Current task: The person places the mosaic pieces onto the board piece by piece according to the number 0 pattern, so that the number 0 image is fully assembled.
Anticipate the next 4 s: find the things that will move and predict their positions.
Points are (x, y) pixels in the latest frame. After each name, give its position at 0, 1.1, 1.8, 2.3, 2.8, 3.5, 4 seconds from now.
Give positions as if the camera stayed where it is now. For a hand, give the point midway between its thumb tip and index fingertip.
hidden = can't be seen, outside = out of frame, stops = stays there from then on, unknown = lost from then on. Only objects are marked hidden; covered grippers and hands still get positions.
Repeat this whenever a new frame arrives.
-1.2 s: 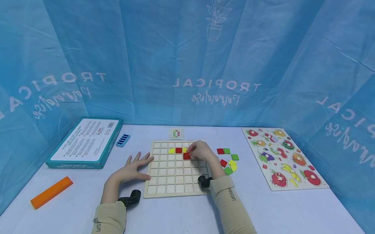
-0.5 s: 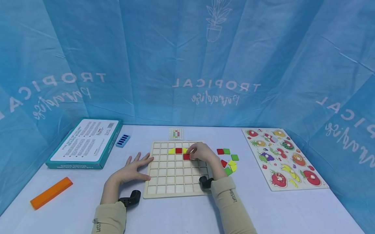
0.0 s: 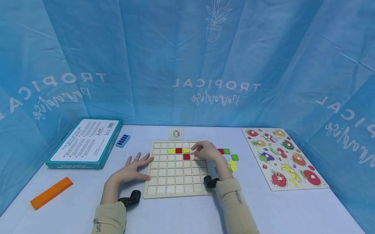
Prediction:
red square tile: (221, 151) hidden (220, 152) (220, 152) (219, 153) (206, 150) (197, 153)
right hand: (189, 152) (208, 150) (214, 152) (214, 153) (212, 152) (203, 149) (194, 150)

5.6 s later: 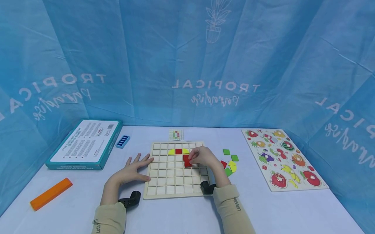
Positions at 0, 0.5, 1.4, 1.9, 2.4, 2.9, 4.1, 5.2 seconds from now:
red square tile: (224, 164) (224, 164) (224, 164) (224, 164) (224, 164) (224, 164) (223, 158) (209, 154)
right hand: (186, 161) (185, 162) (187, 160) (195, 156) (203, 154) (210, 156) (214, 157) (203, 151)

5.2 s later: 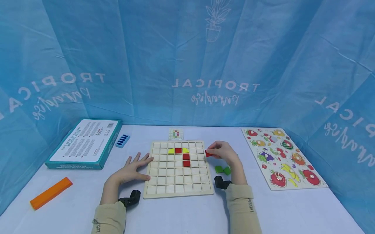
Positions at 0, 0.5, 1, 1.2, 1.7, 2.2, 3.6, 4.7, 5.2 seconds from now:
red square tile: (209, 153) (202, 155) (195, 157) (194, 158) (188, 164) (187, 170) stops
right hand: (203, 150) (198, 152) (191, 153) (190, 155) (186, 162) (185, 167) (188, 163) (210, 155) (218, 157)

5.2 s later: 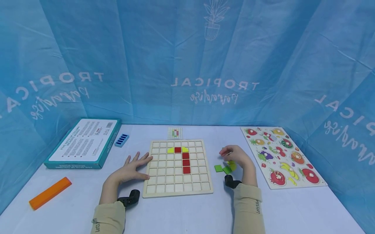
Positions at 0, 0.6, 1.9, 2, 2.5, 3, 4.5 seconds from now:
yellow quarter-circle tile: (231, 162) (231, 162) (217, 156) (215, 157) (207, 156) (195, 157) (186, 177)
right hand: (218, 157) (221, 159) (207, 150) (206, 150) (197, 149) (191, 155) (184, 174)

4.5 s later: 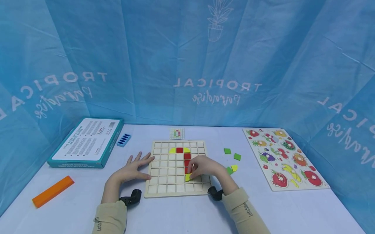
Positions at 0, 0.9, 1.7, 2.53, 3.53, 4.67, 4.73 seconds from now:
green square tile: (220, 169) (220, 169) (220, 169) (220, 169) (219, 159) (200, 156) (200, 156)
right hand: (186, 175) (186, 174) (207, 157) (214, 167) (213, 157) (196, 154) (195, 155)

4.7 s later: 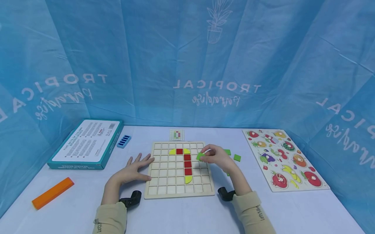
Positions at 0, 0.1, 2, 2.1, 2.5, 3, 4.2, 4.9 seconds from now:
green square tile: (200, 157) (200, 157) (180, 180) stops
right hand: (196, 155) (195, 155) (177, 177) (177, 177) (182, 169) (195, 164) (225, 161) (229, 168)

